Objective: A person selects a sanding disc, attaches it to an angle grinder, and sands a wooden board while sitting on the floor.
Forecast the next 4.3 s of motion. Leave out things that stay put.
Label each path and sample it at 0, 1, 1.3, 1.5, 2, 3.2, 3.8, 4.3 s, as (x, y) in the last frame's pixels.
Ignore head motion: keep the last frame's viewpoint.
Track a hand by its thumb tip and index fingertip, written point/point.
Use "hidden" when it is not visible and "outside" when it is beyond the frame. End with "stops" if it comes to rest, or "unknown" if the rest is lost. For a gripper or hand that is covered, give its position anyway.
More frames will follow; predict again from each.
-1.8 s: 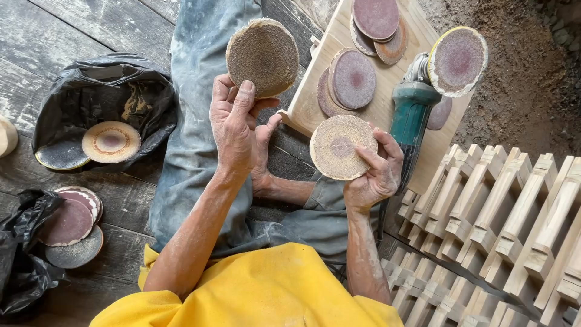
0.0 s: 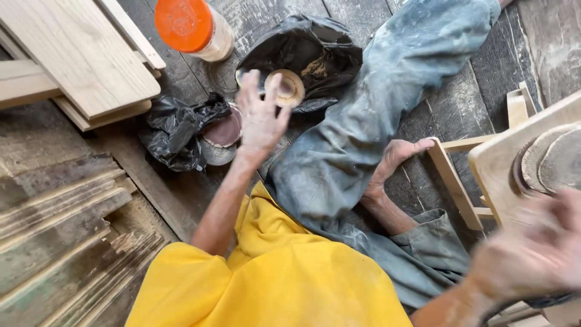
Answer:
large black plastic bag: (304, 62) (307, 55) (320, 60) (311, 70) (320, 44) (314, 44) (288, 33) (296, 55)
coarse brown sanding disc: (565, 162) (565, 162) (565, 162) (565, 162) (565, 162) (565, 162) (565, 162) (523, 193)
black backing pad with yellow rim: (247, 80) (264, 79) (280, 93) (274, 94) (231, 121) (280, 93) (302, 53) (302, 53)
tan sanding disc with pale back: (285, 88) (263, 43) (281, 50) (282, 51) (227, 74) (302, 52) (279, 12) (309, 31)
left hand: (289, 104)/(284, 79) (247, 56)/(253, 58) (270, 66)/(272, 75) (268, 68)/(276, 75) (242, 80)/(243, 82) (281, 52)/(286, 65) (283, 18)/(278, 9) (315, 69)/(300, 55)
right hand: (531, 191)/(534, 198) (318, 96)/(324, 76) (337, 85)/(342, 75) (322, 70)/(327, 63) (322, 59)/(318, 45) (342, 89)/(344, 88) (394, 166)/(408, 156) (499, 178)/(549, 203)

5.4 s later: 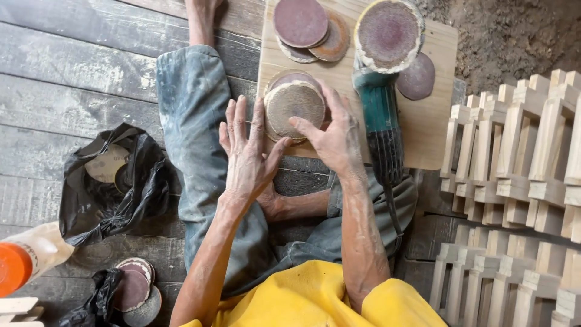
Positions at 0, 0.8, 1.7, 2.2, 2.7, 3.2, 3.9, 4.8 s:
large black plastic bag: (116, 186) (116, 186) (116, 186) (116, 186) (116, 186) (116, 186) (130, 164) (30, 175)
coarse brown sanding disc: (295, 110) (309, 129) hidden hidden hidden hidden hidden hidden
stack of worn purple sanding discs: (290, 91) (312, 110) (267, 127) (78, 202) outside outside (13, 207) (40, 181)
bunch of purple and orange sanding discs: (307, 27) (308, 15) (257, 129) (89, 223) (9, 209) (9, 209) (30, 210) (64, 178)
tan sanding disc with pale back: (106, 163) (106, 163) (106, 163) (106, 163) (106, 163) (106, 163) (113, 155) (98, 185)
left hand: (291, 142)/(260, 100) (340, 56)/(341, 3) (298, 174)/(295, 111) (91, 215)/(80, 208) (124, 205)/(110, 197) (86, 178)/(59, 179) (82, 188)/(58, 184) (106, 170)/(77, 158)
right hand: (289, 119)/(315, 79) (303, 139)/(331, 108) (312, 125)/(296, 108) (112, 206)/(119, 163) (116, 215)/(90, 204) (141, 149)/(142, 135) (121, 155)/(122, 147) (114, 175)/(100, 180)

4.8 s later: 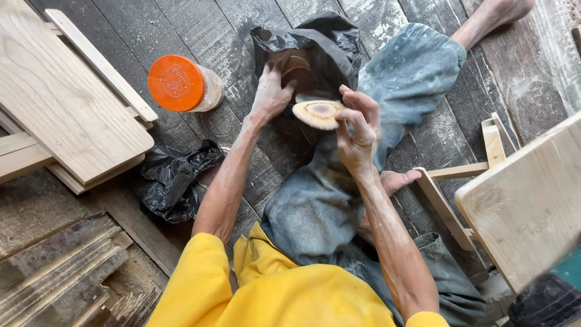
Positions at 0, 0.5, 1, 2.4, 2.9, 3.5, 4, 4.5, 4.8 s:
black backing pad with yellow rim: hidden (304, 99) (298, 97) (305, 74) stops
tan sanding disc with pale back: (320, 113) (319, 71) (318, 72) hidden hidden hidden (319, 64) stops
stack of maroon sanding discs: (216, 165) (216, 165) (216, 165) (199, 164) (228, 148) (257, 136) (320, 146) (326, 138) (322, 139)
left hand: (293, 83)/(287, 54) (298, 81)/(306, 71) (293, 90)/(291, 54) (183, 168)/(164, 158) (224, 152)/(201, 129) (230, 170)/(218, 145) (287, 123)/(324, 111) (314, 121)/(328, 108) (308, 124)/(323, 107)
right hand: (334, 118)/(335, 117) (335, 80)/(342, 74) (334, 87)/(337, 71) (200, 173)/(216, 151) (228, 151)/(237, 146) (262, 148)/(261, 145) (325, 158)/(346, 135) (337, 156)/(334, 146) (382, 145)/(374, 134)

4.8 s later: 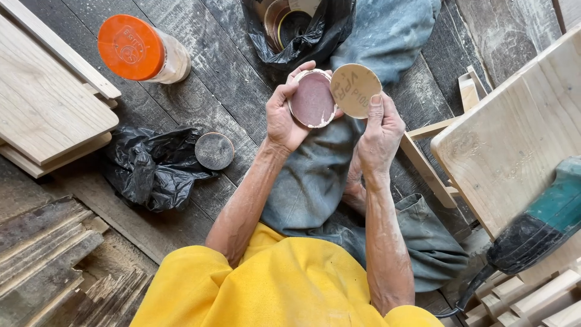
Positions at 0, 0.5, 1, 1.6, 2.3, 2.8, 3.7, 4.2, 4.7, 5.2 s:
stack of maroon sanding discs: (312, 99) (317, 95) (315, 96) (320, 96) (317, 95) (315, 99) (310, 98) (267, 92) (257, 89) (276, 89)
bunch of tan-backed sanding discs: (356, 91) (360, 85) (354, 87) (363, 83) (344, 84) (355, 85) (352, 82) (324, 60) (285, 1) (285, 1)
left hand: (295, 83)/(311, 61) (307, 101)/(310, 59) (310, 85)/(310, 64) (307, 106)/(316, 60) (323, 92)/(315, 64) (313, 82)/(314, 64) (285, 89)/(308, 59) (238, 90)/(253, 54) (231, 92)/(242, 56) (272, 80)/(272, 63)
right hand: (377, 98)/(368, 87) (362, 105)/(376, 77) (358, 104)/(356, 92) (374, 104)/(399, 73) (330, 121)/(338, 96) (373, 100)/(367, 91) (351, 112)/(357, 91) (339, 77)/(343, 46) (295, 50)/(292, 26) (285, 101)/(285, 88)

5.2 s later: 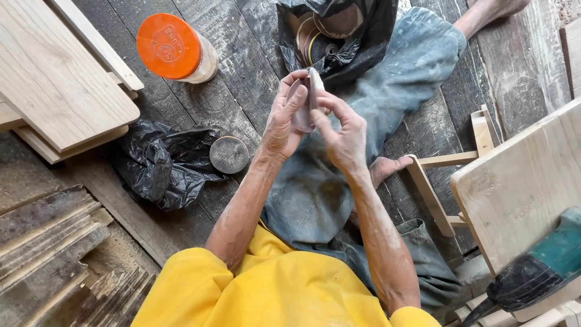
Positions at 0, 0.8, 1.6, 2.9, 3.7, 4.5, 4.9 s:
large black plastic bag: (336, 44) (336, 44) (336, 44) (336, 44) (336, 44) (355, 42) (341, 48)
stack of maroon sanding discs: (305, 100) (312, 98) (323, 102) (302, 92) (371, 43) (327, 33) (307, 29)
gray backing pad with orange rim: (229, 154) (229, 154) (229, 154) (229, 154) (228, 134) (354, 35) (354, 33)
left hand: (303, 90)/(304, 74) (290, 84)/(304, 71) (319, 92)/(333, 75) (290, 81)/(282, 61) (226, 135)/(222, 128) (344, 27)/(340, 30) (298, 20)/(304, 13)
right hand: (313, 112)/(315, 101) (353, 100)/(346, 98) (318, 113)/(348, 81) (309, 88)/(313, 68) (345, 36)/(344, 28) (337, 84)/(337, 79) (353, 60)/(379, 37)

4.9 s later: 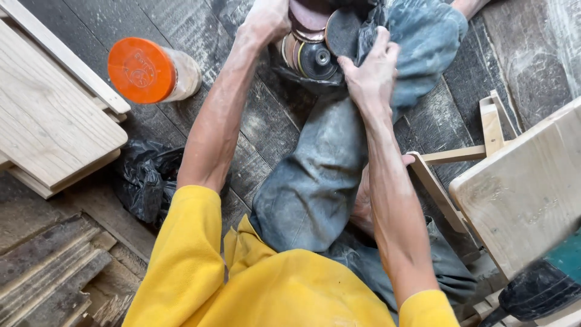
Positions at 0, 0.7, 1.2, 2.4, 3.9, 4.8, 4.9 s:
large black plastic bag: (331, 50) (319, 69) (233, 147) stops
small crumpled black plastic bag: (150, 180) (150, 180) (136, 179) (202, 164) (188, 159) (186, 177) (183, 177)
left hand: (283, 19)/(288, 9) (242, 33)/outside (131, 183)/(134, 180) (176, 196)/(178, 183) (197, 164)/(198, 157) (198, 152)/(195, 139) (188, 160)/(189, 151)
right hand: (345, 63)/(373, 35) (392, 45)/(394, 35) (187, 184)/(161, 186) (213, 164)/(205, 147) (213, 152)/(213, 146) (221, 186)/(222, 182) (223, 183)/(222, 181)

